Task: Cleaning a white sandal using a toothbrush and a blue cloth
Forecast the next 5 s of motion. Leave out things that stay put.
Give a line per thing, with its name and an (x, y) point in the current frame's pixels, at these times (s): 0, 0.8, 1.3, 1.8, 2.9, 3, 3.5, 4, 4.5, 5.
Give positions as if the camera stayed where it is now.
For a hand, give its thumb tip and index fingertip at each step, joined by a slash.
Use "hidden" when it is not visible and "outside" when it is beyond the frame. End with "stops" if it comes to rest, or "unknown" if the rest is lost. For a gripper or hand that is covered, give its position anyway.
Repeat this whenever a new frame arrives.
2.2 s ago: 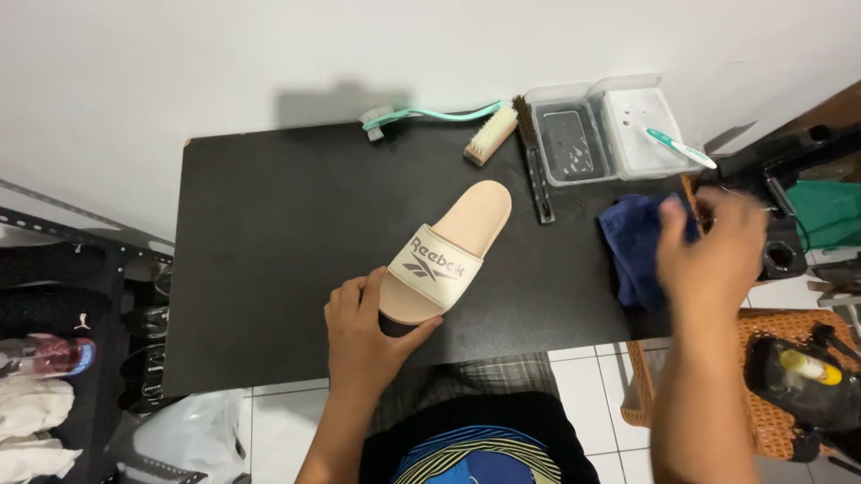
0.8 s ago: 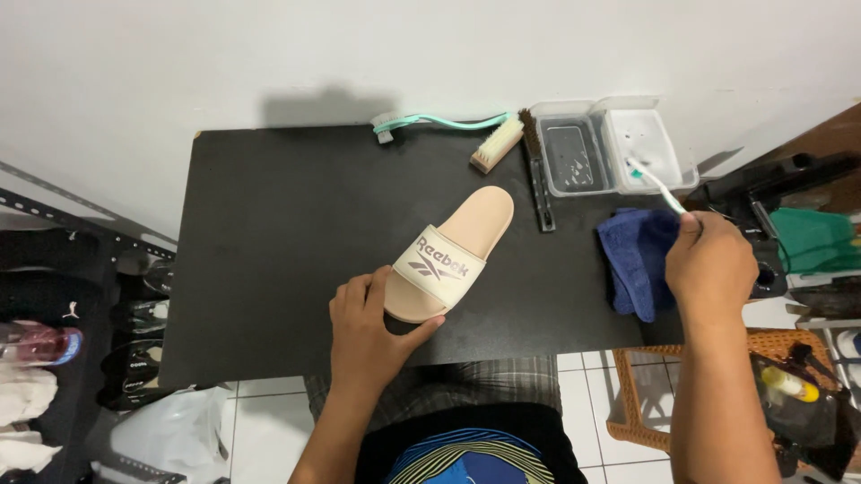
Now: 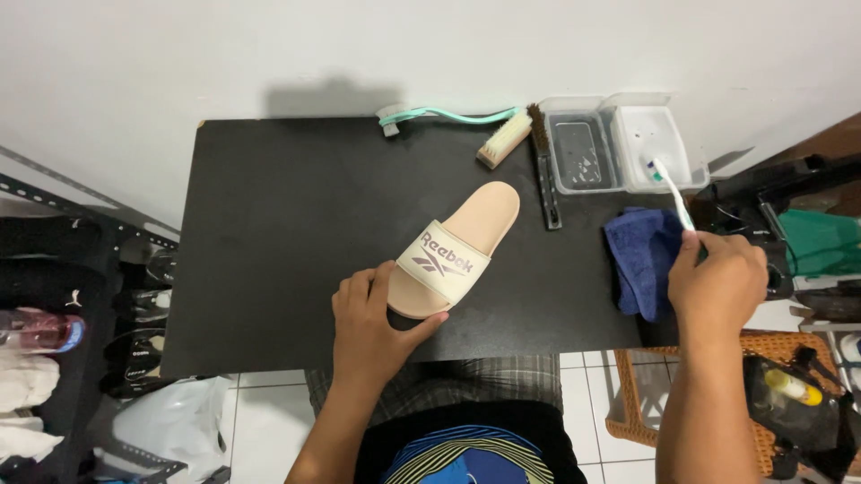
white and green toothbrush: (682, 212) (698, 206) (687, 212) (615, 196) (591, 216) (591, 215) (588, 213) (589, 214) (594, 213) (587, 217)
left hand: (442, 315)/(392, 268) (443, 317)/(393, 269) (443, 316)/(393, 269) (441, 307)/(382, 267) (453, 322)/(392, 275) (454, 324)/(395, 279) (457, 329)/(403, 285) (456, 329)/(403, 285) (457, 329)/(402, 284) (459, 337)/(410, 288)
right hand: (693, 236)/(697, 234) (706, 235)/(711, 232) (696, 236)/(700, 238) (625, 214)/(631, 212) (594, 240)/(601, 244) (589, 240)/(599, 243) stops

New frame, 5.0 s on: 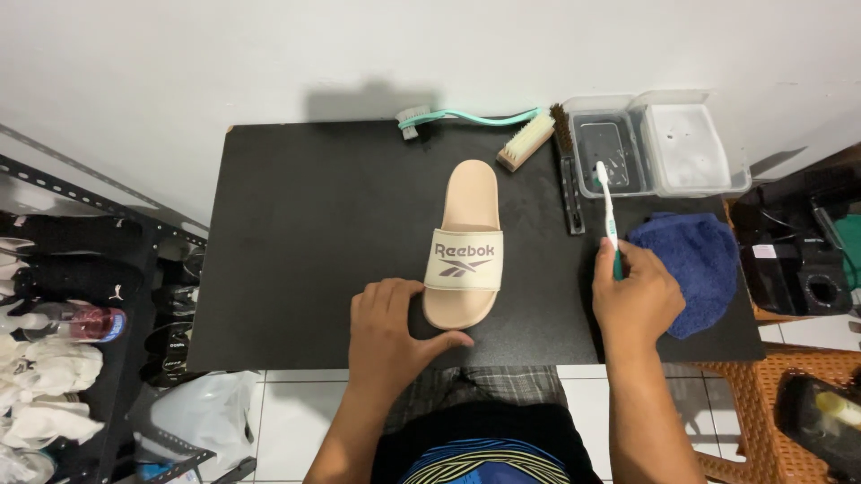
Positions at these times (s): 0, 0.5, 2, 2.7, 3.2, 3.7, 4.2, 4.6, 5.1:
cream Reebok slide sandal: (465, 246) (474, 247) (467, 261) (431, 244) (445, 265) (458, 278) (455, 275) stops
white and green toothbrush: (609, 221) (610, 220) (573, 268) (571, 259) (598, 284) (584, 293) (576, 316) (583, 313) (561, 337)
left hand: (471, 343)/(422, 291) (431, 299)/(417, 286) (482, 340)/(429, 251) (472, 312)/(427, 206) (437, 303)/(403, 214) (450, 316)/(413, 229) stops
right hand: (607, 241)/(617, 248) (611, 240)/(620, 245) (592, 293)/(578, 294) (592, 285)/(574, 287) (607, 301)/(581, 298) (601, 320)/(590, 294) (588, 339)/(582, 316) (594, 337)/(589, 308) (572, 358)/(571, 331)

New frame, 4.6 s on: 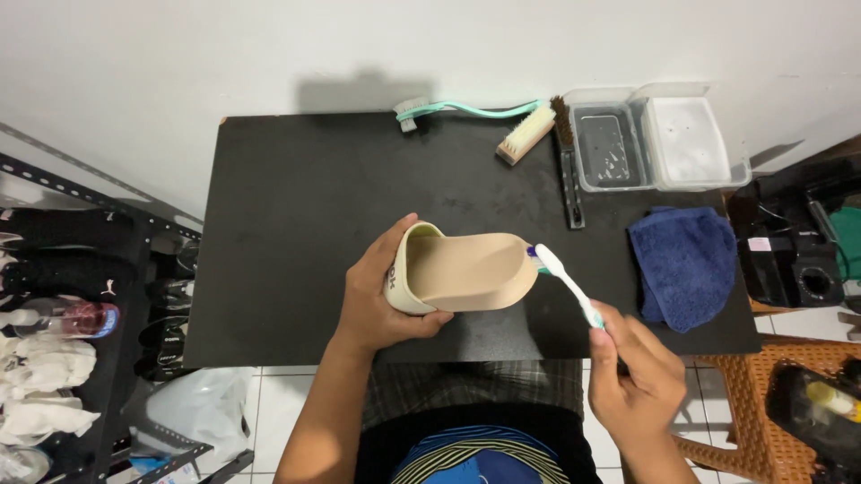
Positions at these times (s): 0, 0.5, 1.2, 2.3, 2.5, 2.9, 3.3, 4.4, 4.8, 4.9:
white and green toothbrush: (588, 308) (565, 332) (565, 334) (566, 326) (556, 335) (566, 327) (554, 333) (514, 346) (559, 335) (558, 335)
right hand: (598, 332)/(594, 303) (576, 353)/(576, 326) (575, 352)/(579, 327) (574, 346)/(576, 318) (570, 355)/(566, 328) (577, 352)/(577, 321) (561, 354)/(566, 327) (527, 360)/(533, 344) (565, 353)/(573, 327) (567, 357)/(572, 328)

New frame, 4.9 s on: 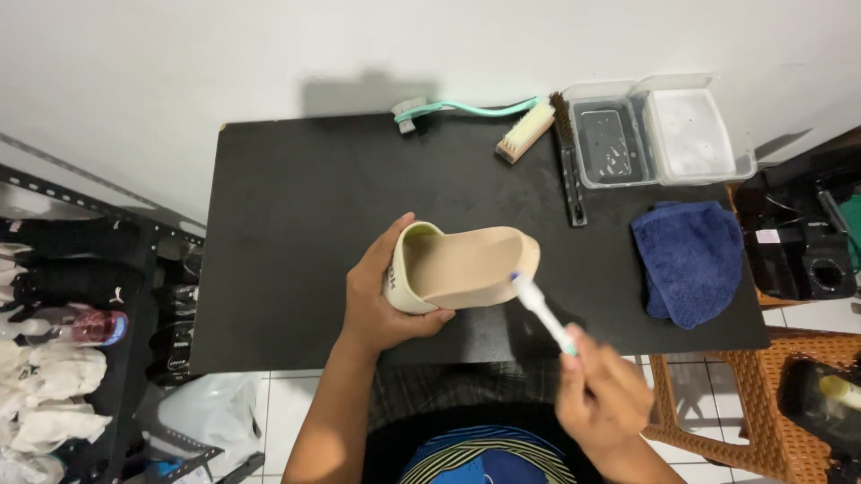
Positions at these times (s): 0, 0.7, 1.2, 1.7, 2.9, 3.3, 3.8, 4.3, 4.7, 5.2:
cream Reebok slide sandal: (456, 268) (439, 263) (441, 279) (442, 281) (441, 281) (443, 281) (442, 282) (439, 275) (443, 268) (442, 266)
white and green toothbrush: (561, 336) (569, 265) (559, 268) (556, 267) (523, 285) (562, 261) (551, 266) (564, 263) (556, 259) (568, 259)
left hand: (451, 308)/(407, 222) (459, 294)/(416, 230) (476, 308)/(448, 285) (476, 309)/(453, 288) (475, 308)/(451, 287) (478, 308)/(451, 285) (477, 306)/(450, 287) (475, 302)/(438, 278) (458, 308)/(402, 236) (456, 312)/(405, 233)
right hand: (571, 358)/(575, 328) (585, 283)/(575, 271) (566, 289)/(565, 267) (565, 285)/(559, 272) (532, 311)/(527, 286) (572, 281)/(567, 267) (559, 288)/(558, 271) (570, 282)/(561, 273) (559, 270)/(552, 285) (576, 273)/(568, 269)

